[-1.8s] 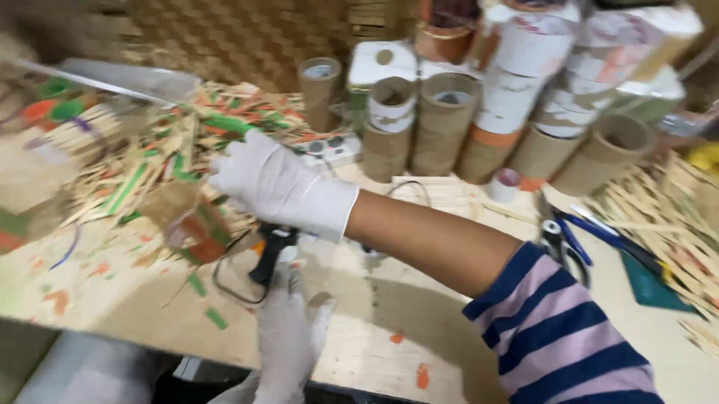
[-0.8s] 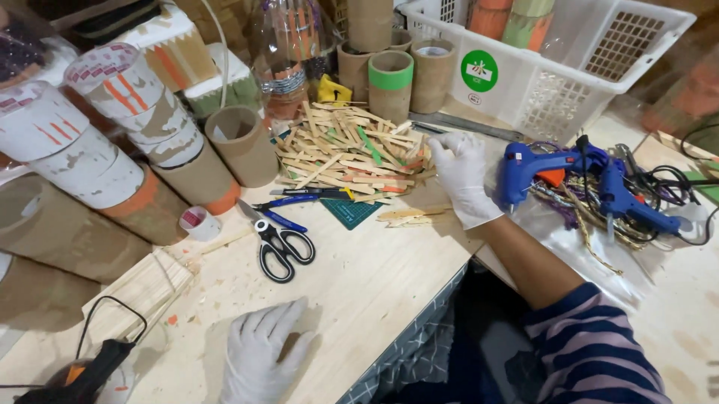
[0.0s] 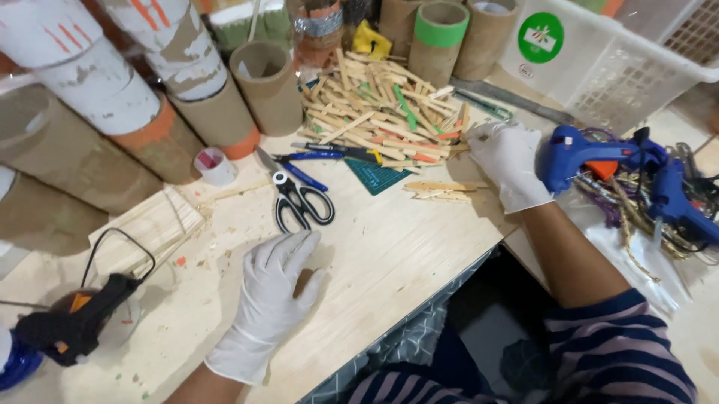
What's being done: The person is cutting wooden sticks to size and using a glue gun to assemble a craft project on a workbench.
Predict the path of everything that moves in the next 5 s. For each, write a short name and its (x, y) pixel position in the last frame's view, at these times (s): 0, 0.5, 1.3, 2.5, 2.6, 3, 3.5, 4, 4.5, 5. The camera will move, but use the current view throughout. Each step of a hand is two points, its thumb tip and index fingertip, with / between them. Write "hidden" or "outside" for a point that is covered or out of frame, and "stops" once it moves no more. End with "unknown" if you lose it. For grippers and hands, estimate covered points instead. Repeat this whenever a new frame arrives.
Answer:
pointed flat wooden stick: (239, 189) (239, 189) (239, 189) (239, 189) (239, 189) (244, 187) (230, 182) (214, 211) (210, 225) (212, 218)
blue-handled cutting pliers: (299, 165) (299, 165) (299, 165) (299, 165) (299, 165) (299, 165) (299, 165) (299, 165) (299, 165) (289, 152)
left hand: (321, 270)/(316, 235) (318, 274)/(317, 237) (305, 266)/(296, 238) (310, 272)/(311, 262) (309, 271)/(309, 263) (293, 261)/(293, 253) (270, 247)/(271, 236) (224, 237)/(225, 227) (225, 238)/(240, 236) (236, 231)/(242, 228)
right hand: (479, 139)/(472, 148) (466, 141)/(476, 136) (397, 197)/(404, 195) (327, 215)/(352, 187) (321, 203)/(340, 187) (280, 185)/(284, 171) (268, 198)/(268, 194) (253, 225)/(251, 222) (245, 242)/(237, 234) (297, 162)/(297, 146)

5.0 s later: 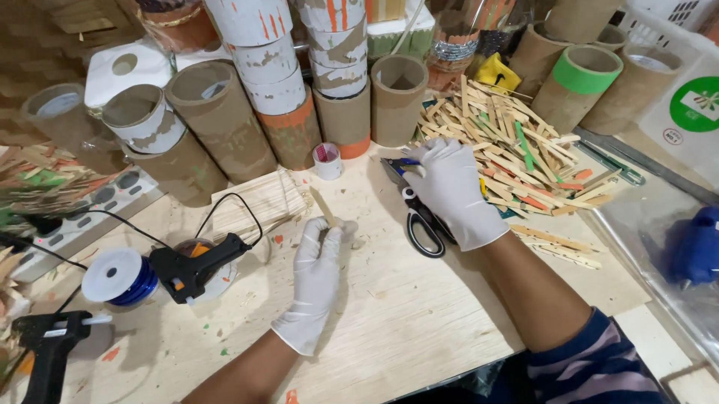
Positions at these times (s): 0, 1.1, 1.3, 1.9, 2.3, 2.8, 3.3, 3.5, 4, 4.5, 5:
pointed flat wooden stick: (324, 210) (340, 211) (338, 210) (334, 195) (336, 226) (347, 208) (324, 226) (322, 194) (317, 200) (308, 190) (338, 215)
blue-handled cutting pliers: (401, 166) (411, 163) (412, 164) (394, 151) (393, 154) (400, 149) (378, 172) (359, 192) (357, 197) (362, 213) (364, 227)
left hand: (339, 227)/(344, 226) (335, 227)/(337, 218) (338, 226)/(338, 218) (336, 231)/(340, 224) (338, 235)/(337, 225) (329, 234)/(313, 210) (350, 229)/(345, 219) (335, 226)/(334, 223) (340, 226)/(333, 222) (322, 225)/(320, 222) (327, 234)/(328, 227)
right hand: (404, 177)/(407, 162) (417, 184)/(432, 146) (420, 183)/(429, 153) (383, 164)/(377, 165) (369, 177)/(368, 172) (370, 183)/(372, 171) (345, 205)/(349, 188) (334, 225)/(337, 209) (330, 223)/(333, 212) (360, 234)/(375, 199) (366, 196)/(363, 180)

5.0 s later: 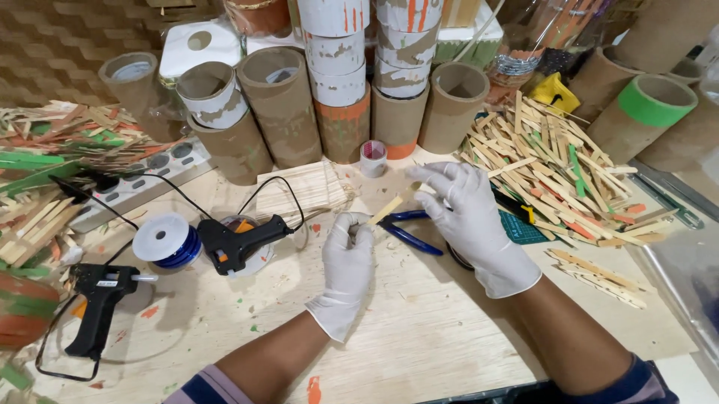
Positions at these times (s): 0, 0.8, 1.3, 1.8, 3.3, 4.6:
pointed flat wooden stick: (383, 212) (359, 199) (375, 190) (381, 188) (447, 220) (448, 215)
black and white scissors: (454, 230) (454, 230) (441, 230) (473, 229) (420, 336) (419, 347)
left hand: (367, 229)/(369, 222) (376, 217)/(379, 214) (379, 225)/(377, 207) (382, 225)/(382, 218) (418, 267)/(418, 252) (419, 274)/(413, 253)
right hand: (415, 197)/(414, 180) (421, 223)/(431, 213) (458, 261)/(481, 241) (487, 248)/(499, 228) (448, 365)/(429, 330) (444, 368)/(430, 327)

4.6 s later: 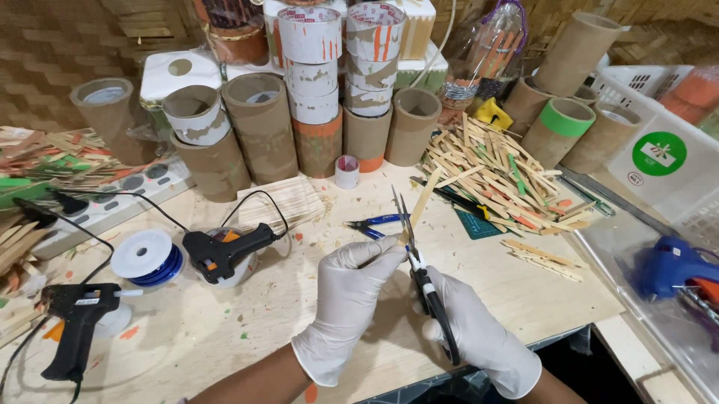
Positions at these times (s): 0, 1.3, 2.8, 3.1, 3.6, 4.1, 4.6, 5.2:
pointed flat wooden stick: (422, 202) (404, 193) (421, 203) (412, 199) (416, 230) (410, 245) stops
black and white scissors: (420, 276) (427, 284) (421, 281) (437, 281) (437, 280) (431, 284) stops
left hand: (403, 254)/(396, 237) (390, 235)/(388, 226) (398, 248)/(399, 243) (393, 242)/(393, 232) (407, 251)/(410, 239) (411, 255)/(406, 255) (412, 256)/(407, 256) (406, 249)/(408, 250)
right hand: (434, 322)/(416, 303) (436, 330)/(420, 311) (431, 330)/(426, 314) (445, 325)/(429, 310) (453, 328)/(439, 315) (447, 329)/(439, 319) (447, 329)/(447, 318) (432, 333)/(441, 318)

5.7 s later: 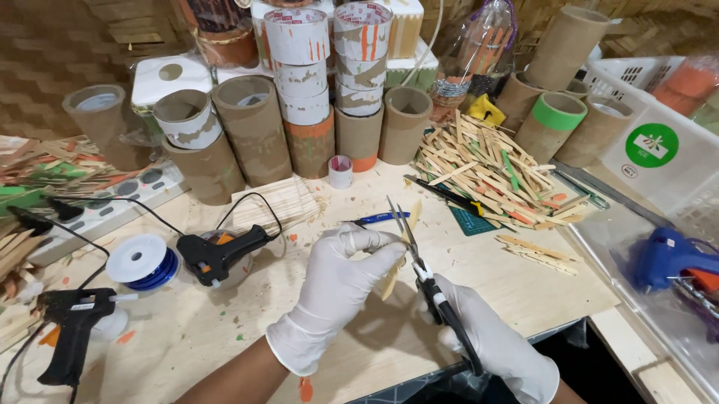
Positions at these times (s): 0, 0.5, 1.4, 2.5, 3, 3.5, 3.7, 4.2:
pointed flat wooden stick: (402, 248) (402, 249) (399, 247) (346, 209) (331, 199) (334, 195) (337, 196) (342, 200)
black and white scissors: (427, 285) (426, 282) (423, 280) (435, 196) stops
left hand: (401, 250)/(402, 250) (402, 251)/(401, 250) (399, 248)/(399, 247) (354, 240)/(339, 220) (345, 222)/(337, 216) (341, 224)/(323, 203) (344, 225)/(323, 203) (349, 230)/(328, 203)
right hand: (438, 328)/(430, 320) (443, 329)/(435, 320) (425, 327)/(432, 315) (372, 234)/(384, 203) (376, 239)/(376, 213) (378, 239)/(368, 219) stops

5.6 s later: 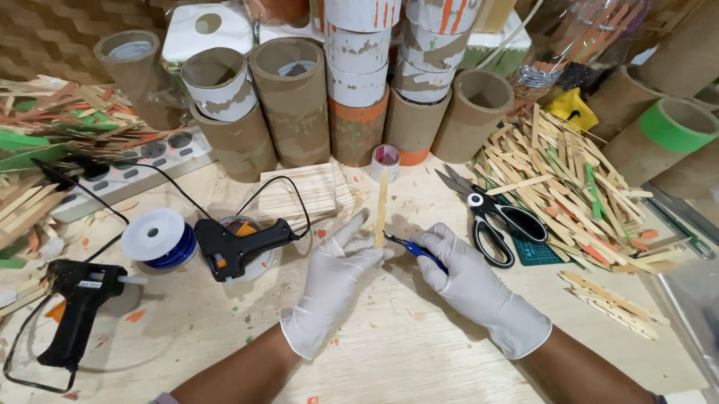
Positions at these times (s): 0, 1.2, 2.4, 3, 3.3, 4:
pointed flat wooden stick: (381, 210) (419, 245) (380, 227) (385, 238) stops
blue-handled cutting pliers: (416, 249) (463, 214) (411, 256) (414, 253) (418, 257) (420, 257)
left hand: (381, 252)/(363, 212) (406, 278)/(401, 242) (380, 253)/(379, 239) (385, 257)/(380, 241) stops
right hand: (418, 256)/(410, 242) (435, 238)/(436, 236) (416, 262)/(411, 259) (417, 261)/(414, 257) (416, 261)/(413, 261) (417, 261)/(422, 268)

